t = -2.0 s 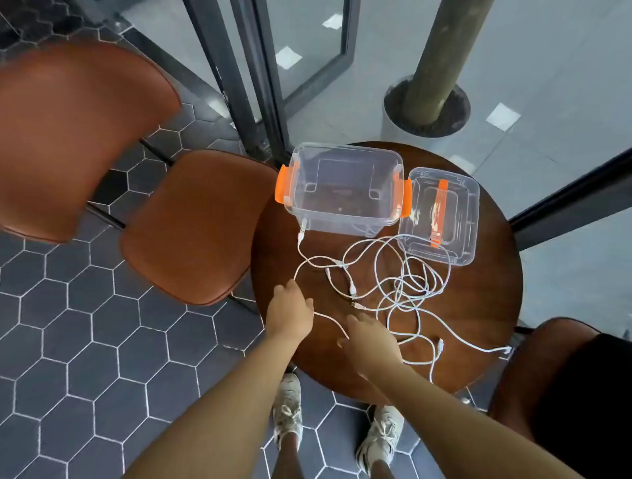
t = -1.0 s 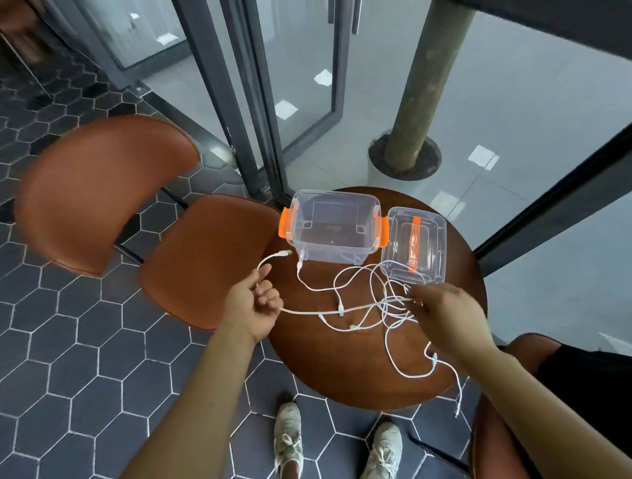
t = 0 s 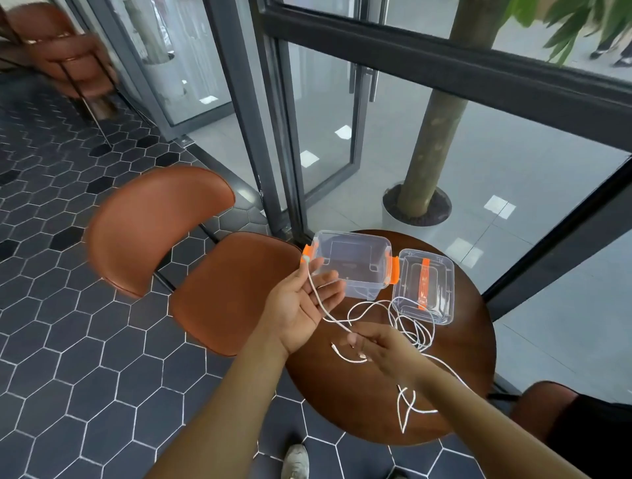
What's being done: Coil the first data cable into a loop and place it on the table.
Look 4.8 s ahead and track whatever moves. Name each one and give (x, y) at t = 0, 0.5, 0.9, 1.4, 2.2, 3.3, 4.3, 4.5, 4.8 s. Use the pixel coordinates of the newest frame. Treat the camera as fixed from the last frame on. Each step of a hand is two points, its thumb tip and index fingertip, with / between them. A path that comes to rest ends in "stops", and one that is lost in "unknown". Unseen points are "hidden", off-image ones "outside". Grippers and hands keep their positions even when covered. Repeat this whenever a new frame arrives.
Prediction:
white data cable: (334, 320) (359, 280) (337, 316) (332, 307) (353, 332) (333, 323) (345, 317) (341, 313) (329, 300)
left hand: (309, 265)/(329, 264) (341, 285)/(361, 296) (339, 296)/(354, 297) (328, 298)/(347, 291) (360, 330)/(375, 340) (323, 282)/(332, 286) (349, 296)/(371, 298) (338, 287)/(362, 289) (315, 268)/(338, 266)
right hand: (344, 334)/(341, 348) (377, 271)/(390, 284) (351, 277)/(349, 293) (341, 350)/(328, 313) (365, 289)/(377, 299) (355, 351)/(362, 360) (367, 279)/(362, 274) (347, 300)/(347, 285) (344, 338)/(343, 347)

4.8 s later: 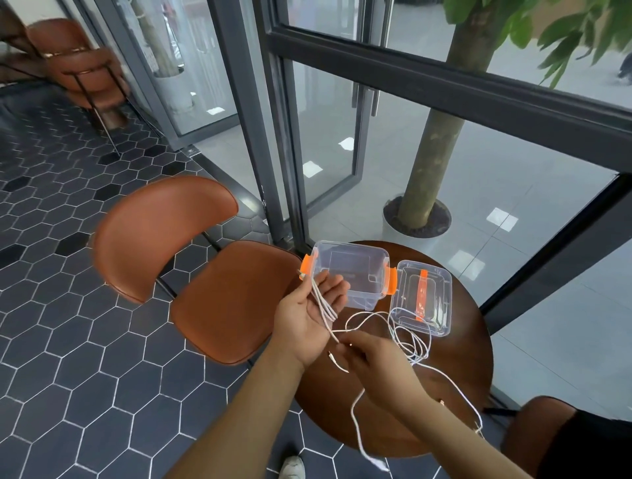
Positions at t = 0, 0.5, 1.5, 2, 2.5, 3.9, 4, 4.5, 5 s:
white data cable: (325, 309) (336, 312) (334, 309) (332, 314) (334, 321) (364, 331) (356, 314) (371, 330) (365, 353)
left hand: (312, 277)/(334, 276) (331, 287)/(353, 300) (335, 285)/(347, 284) (326, 303)/(331, 304) (324, 323)/(331, 325) (348, 322)/(355, 338) (341, 317)/(352, 330) (354, 325)/(362, 342) (353, 340)/(356, 360)
right hand: (338, 346)/(337, 355) (367, 332)/(370, 335) (347, 327)/(347, 327) (349, 338)/(342, 351) (344, 342)/(339, 343) (392, 337)/(385, 338) (403, 334)/(395, 340) (390, 348)/(385, 344) (386, 344)/(379, 330)

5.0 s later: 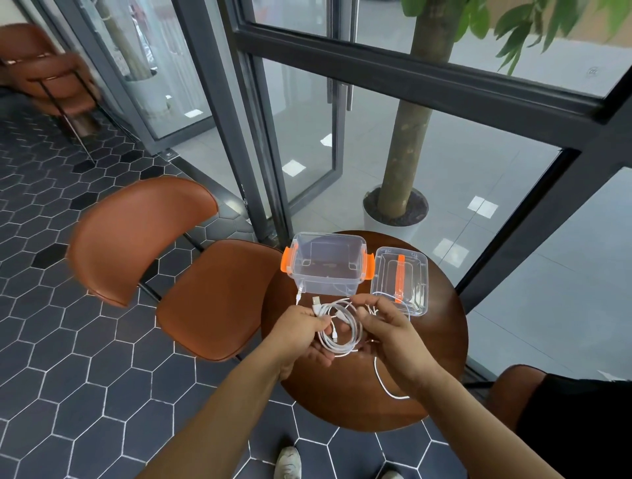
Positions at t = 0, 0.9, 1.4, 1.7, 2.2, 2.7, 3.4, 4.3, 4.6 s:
white data cable: (339, 328) (356, 318) (356, 331) (351, 341) (351, 320) (349, 327) (335, 326) (272, 313) (269, 308)
left hand: (327, 318)/(331, 336) (341, 315)/(346, 331) (339, 322)/(340, 340) (336, 326)/(333, 341) (339, 316)/(336, 311) (332, 321)/(341, 319) (322, 324)/(325, 314) (272, 329)/(275, 322) (269, 327)/(271, 321)
right hand: (356, 317)/(350, 306) (376, 295)/(370, 302) (359, 329)/(344, 320) (349, 344)/(353, 324) (352, 314)/(356, 324) (352, 317)/(357, 337) (345, 328)/(340, 323) (289, 323)/(288, 323) (286, 318)/(287, 315)

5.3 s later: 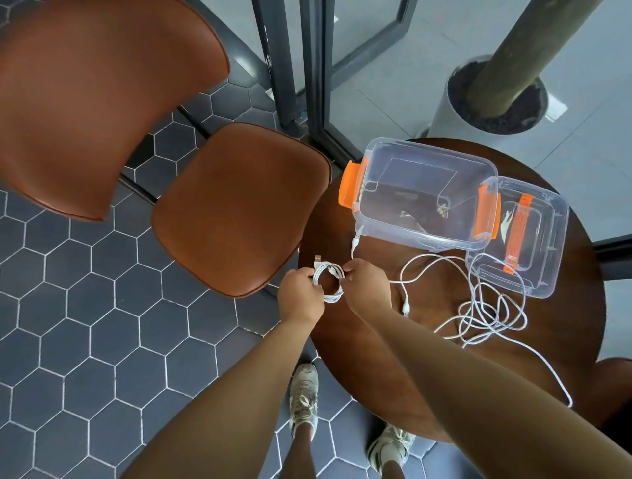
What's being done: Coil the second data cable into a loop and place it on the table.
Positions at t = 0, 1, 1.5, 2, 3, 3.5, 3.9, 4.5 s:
white data cable: (329, 281) (339, 290) stops
white data cable: (486, 316) (486, 316) (429, 330) (445, 306) (429, 296) (390, 342) (392, 339) (414, 376)
left hand: (314, 286)/(314, 273) (413, 335)/(402, 321) (403, 325)/(391, 323) (416, 279)/(432, 288) (472, 325)/(489, 353) (420, 342)/(449, 364) (407, 315)/(432, 319) (451, 355)/(495, 400)
right hand: (348, 280)/(344, 268) (474, 355)/(464, 349) (461, 342)/(447, 327) (509, 331)/(507, 331) (489, 284)/(500, 319) (466, 355)/(463, 357) (444, 400)/(440, 394) (501, 414)/(494, 431)

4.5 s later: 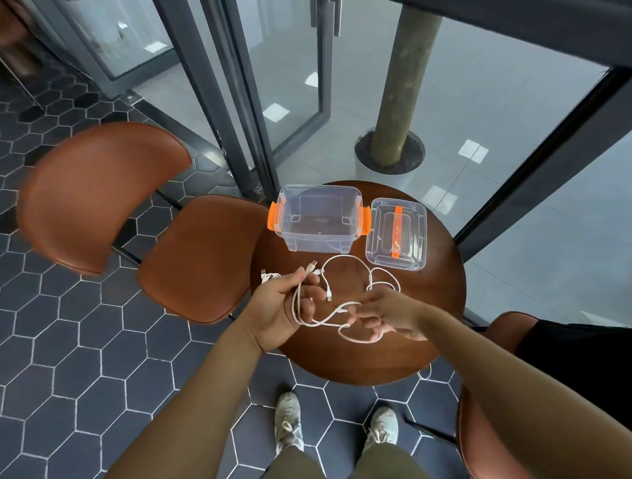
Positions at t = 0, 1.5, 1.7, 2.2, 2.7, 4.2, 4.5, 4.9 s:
white data cable: (314, 314) (293, 300) (293, 306) (309, 316) (311, 309) (314, 312) (308, 300) (313, 290)
left hand: (301, 270)/(317, 282) (279, 274)/(294, 271) (285, 275)/(298, 276) (320, 300)/(332, 316) (311, 287)/(331, 291) (330, 300)/(344, 312) (318, 286)/(334, 290) (311, 264)/(327, 266)
right hand: (349, 310)/(350, 323) (319, 322)/(314, 322) (326, 327)/(328, 336) (328, 269)/(337, 290) (327, 293)/(326, 294) (332, 265)/(341, 280) (331, 270)/(328, 271) (329, 305)/(329, 306)

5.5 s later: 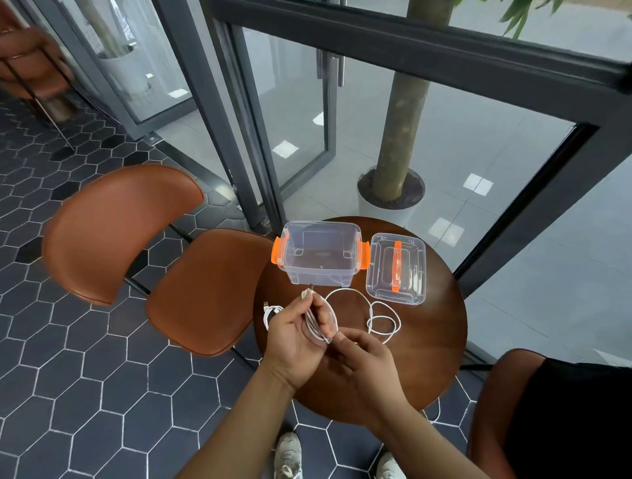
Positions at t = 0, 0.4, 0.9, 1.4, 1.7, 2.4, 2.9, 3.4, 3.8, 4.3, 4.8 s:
white data cable: (321, 319) (327, 322) (335, 316) (329, 328) (325, 334) (326, 344) (321, 331) (322, 345) (325, 347) (327, 344) (321, 342)
left hand: (315, 295)/(324, 303) (321, 299)/(332, 309) (322, 303)/(334, 318) (317, 322)/(323, 320) (313, 326)/(317, 321) (318, 332)/(324, 339) (301, 330)/(309, 336) (308, 334)/(313, 328) (309, 337)/(310, 350) (322, 339)/(325, 340) (310, 337)/(315, 330)
right hand: (334, 335)/(329, 337) (341, 326)/(334, 326) (347, 324)/(352, 318) (348, 321)/(342, 325) (345, 339)/(333, 342) (328, 335)/(322, 326) (365, 318)/(365, 317) (332, 340)/(323, 341) (325, 340)/(320, 347) (327, 329)/(327, 347) (319, 333)/(318, 332)

